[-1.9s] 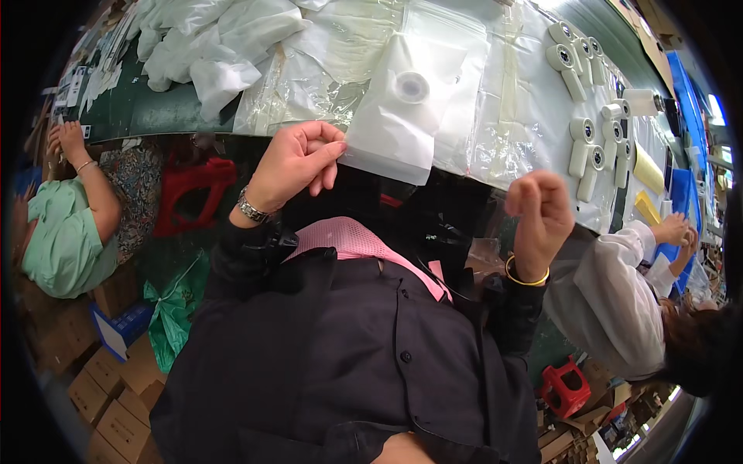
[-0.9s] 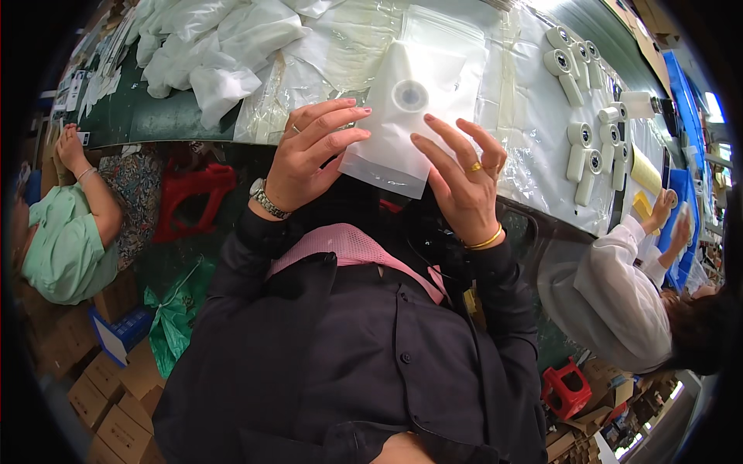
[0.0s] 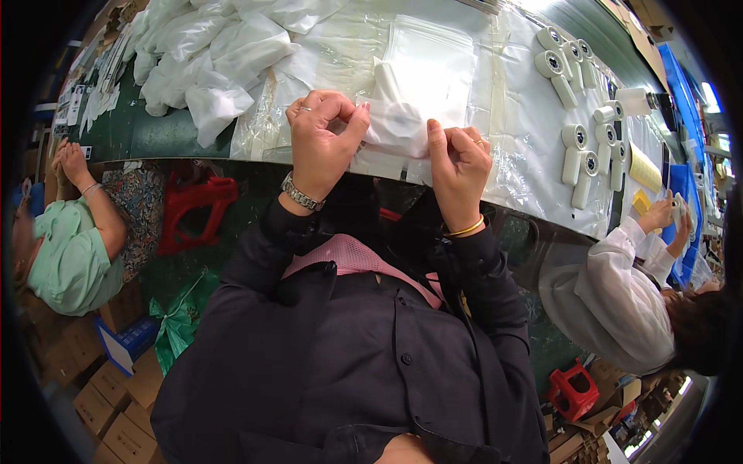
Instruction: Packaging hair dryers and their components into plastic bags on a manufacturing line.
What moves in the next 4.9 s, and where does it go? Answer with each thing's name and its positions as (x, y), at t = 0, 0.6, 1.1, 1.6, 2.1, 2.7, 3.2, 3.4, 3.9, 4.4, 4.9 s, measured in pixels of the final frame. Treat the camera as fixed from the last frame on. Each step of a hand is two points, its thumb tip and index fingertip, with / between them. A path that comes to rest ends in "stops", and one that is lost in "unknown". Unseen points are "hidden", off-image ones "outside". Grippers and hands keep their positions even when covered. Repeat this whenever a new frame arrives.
frosted plastic bag with a white mini dryer inside: (398, 114) (399, 114) (405, 116) (396, 92) (235, 44) (244, 41) (239, 38) (223, 42) (203, 49) stops
white handheld mini dryer: (572, 151) (572, 151) (572, 151) (572, 151) (572, 151) (572, 151) (572, 151) (572, 151) (572, 151) (572, 151) (563, 138)
left hand: (368, 110)/(356, 121) (369, 111)/(358, 123) (380, 108)/(358, 89) (394, 126)/(374, 86) (248, 66)/(216, 56) (253, 71)/(221, 30) (239, 67)/(212, 26) (225, 70)/(199, 32) (195, 72)/(174, 42) (177, 77)/(164, 61) (340, 116)/(350, 99)
right hand: (427, 126)/(434, 147) (424, 126)/(435, 150) (443, 127)/(455, 122) (450, 133)/(455, 128) (449, 133)/(454, 129) (446, 136)/(449, 132) (443, 137)/(447, 132) (442, 139)/(446, 134) (476, 156)/(484, 151) (550, 214)/(553, 211) (541, 156)/(560, 157)

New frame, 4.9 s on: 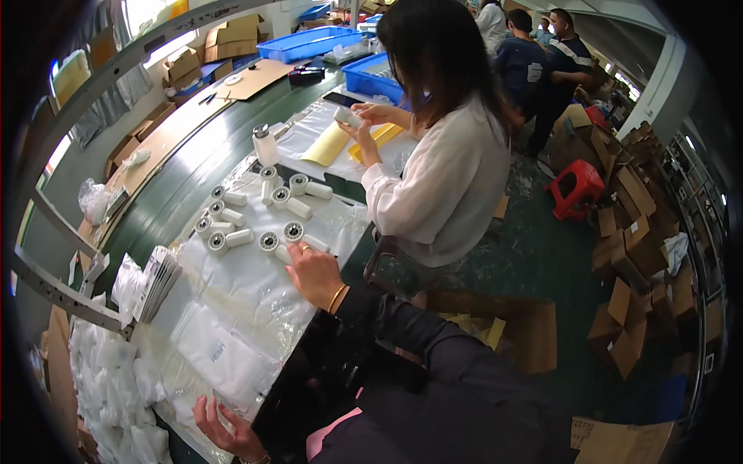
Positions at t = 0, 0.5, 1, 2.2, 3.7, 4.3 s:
white handheld mini dryer: (276, 247) (249, 381) (236, 376) (247, 373) (255, 386) (240, 378)
left hand: (219, 409)/(209, 400) (221, 387)/(238, 361) (229, 392)/(219, 366) (240, 390)/(231, 384) (240, 377)/(235, 380) (257, 398)/(251, 399)
right hand: (289, 270)/(293, 253) (268, 374)/(250, 360) (263, 401)/(238, 382) (281, 388)/(248, 369) (284, 390)/(254, 381) (271, 384)/(254, 372)

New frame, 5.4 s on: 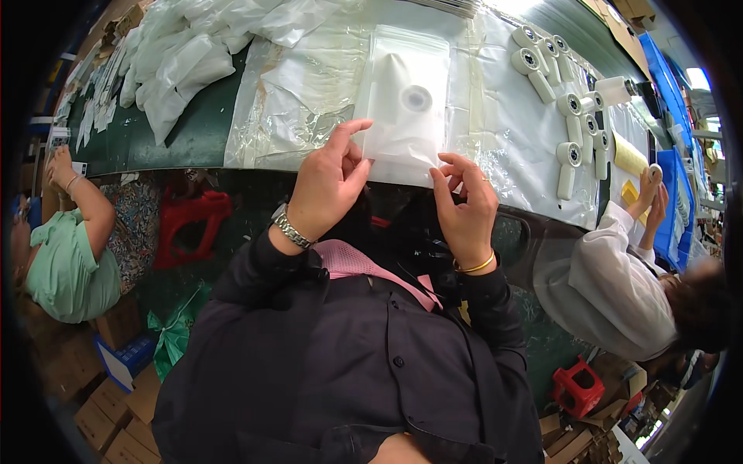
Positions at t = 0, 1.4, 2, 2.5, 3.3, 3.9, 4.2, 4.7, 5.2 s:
white handheld mini dryer: (407, 88) (408, 93) (405, 94) (406, 94) (397, 97) (397, 99) (389, 104) (395, 109) (395, 111)
frosted plastic bag with logo: (405, 114) (405, 112) (402, 113) (401, 114) (387, 127) (395, 118) stops
left hand: (366, 168)/(368, 126) (367, 161)/(368, 176) (363, 158)/(362, 175) (362, 156)/(362, 172) (314, 154)/(315, 143) (344, 160)/(355, 153) (367, 125)/(358, 129) (374, 112)/(358, 128) (385, 113)/(361, 90)
right hand: (439, 171)/(445, 154) (372, 178)/(380, 171) (374, 176)/(386, 166) (377, 182)/(387, 177) (446, 190)/(451, 182) (421, 170)/(419, 164) (423, 139)/(431, 143) (425, 130)/(430, 150) (458, 143)/(453, 149)

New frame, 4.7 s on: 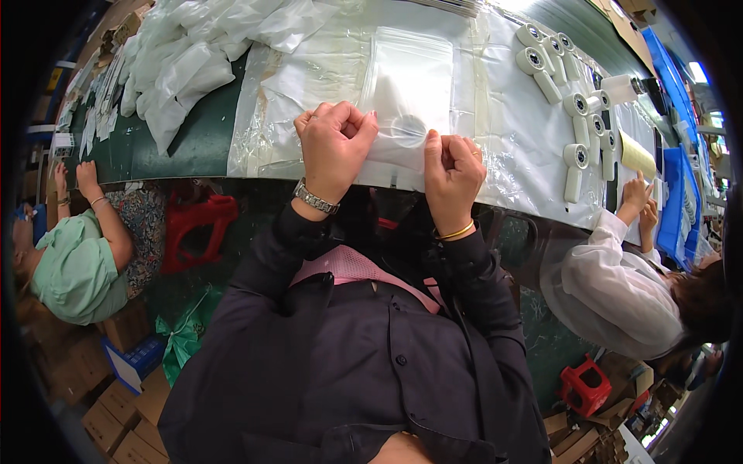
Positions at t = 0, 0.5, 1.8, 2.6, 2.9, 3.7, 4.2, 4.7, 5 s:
white handheld mini dryer: (398, 114) (398, 116) (220, 108) (198, 126) stops
frosted plastic bag with logo: (401, 121) (395, 123) (220, 108) (198, 126) stops
white handheld mini dryer: (575, 171) (575, 171) (575, 171) (575, 155) (575, 150) (539, 155) (476, 144) (416, 186) (374, 148)
left hand: (376, 116)/(361, 133) (388, 119)/(362, 96) (219, 134)/(209, 113) (373, 130)/(382, 116) (363, 130)/(365, 118) (367, 131)/(370, 121) (369, 135)/(372, 122) (433, 178)/(433, 156) (383, 133)/(382, 117)
right hand: (429, 134)/(435, 154) (463, 147)/(458, 153) (465, 151)/(463, 137) (576, 201)/(582, 196) (575, 162)/(588, 153) (526, 166)/(538, 145) (469, 172)/(482, 143) (424, 219)/(430, 189) (442, 228)/(441, 208)

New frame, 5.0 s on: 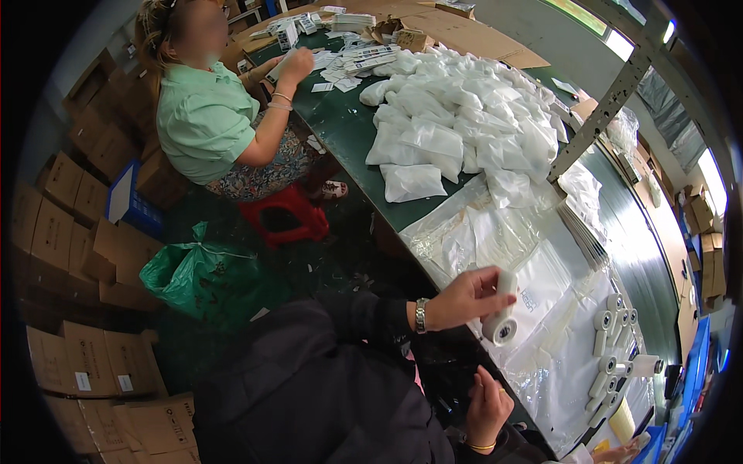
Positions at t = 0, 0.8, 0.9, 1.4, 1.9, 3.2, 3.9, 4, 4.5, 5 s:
white handheld mini dryer: (502, 311) (498, 344) (518, 342) (514, 342) (508, 343) (522, 310) (531, 295) (534, 293) (523, 299) (519, 300)
frosted plastic bag with logo: (531, 295) (531, 295) (531, 295) (527, 300) (525, 298) (526, 303) (522, 309) (522, 309) (507, 315) (505, 316)
left hand: (511, 307)/(514, 297) (502, 331)/(507, 331) (499, 301)/(508, 298) (488, 325)/(496, 318) (487, 320)/(490, 314) (495, 326)/(497, 317) (497, 296)/(522, 282) (493, 293)/(520, 278) (464, 321)/(485, 293) (462, 324)/(473, 303)
right hand: (473, 386)/(485, 373) (472, 365)/(509, 349) (485, 362)/(524, 351) (482, 360)/(516, 348) (476, 360)/(511, 348) (495, 339)/(505, 339) (493, 354)/(498, 358) (495, 355)/(500, 359) (511, 398)/(512, 398) (493, 364)/(486, 369)

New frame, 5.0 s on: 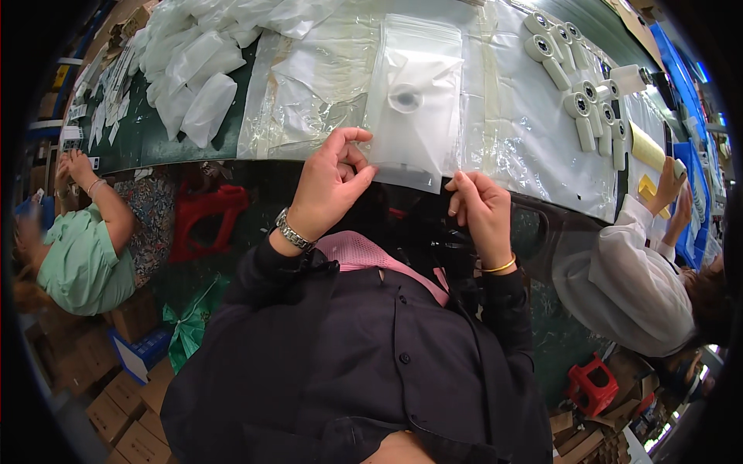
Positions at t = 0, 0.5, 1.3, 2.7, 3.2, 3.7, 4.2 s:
white handheld mini dryer: (410, 93) (407, 94) (403, 101) (405, 102) (399, 106) stops
left hand: (375, 169)/(367, 139) (356, 154)/(364, 162) (378, 174)/(377, 181) (379, 171)/(380, 187) (356, 163)/(361, 177) (343, 164)/(355, 147) (363, 166)/(379, 156)
right hand: (451, 177)/(450, 187) (486, 182)/(477, 187) (446, 184)/(443, 191) (388, 190)/(396, 183) (522, 200)/(522, 190) (475, 181)/(475, 166) (442, 174)/(427, 164)

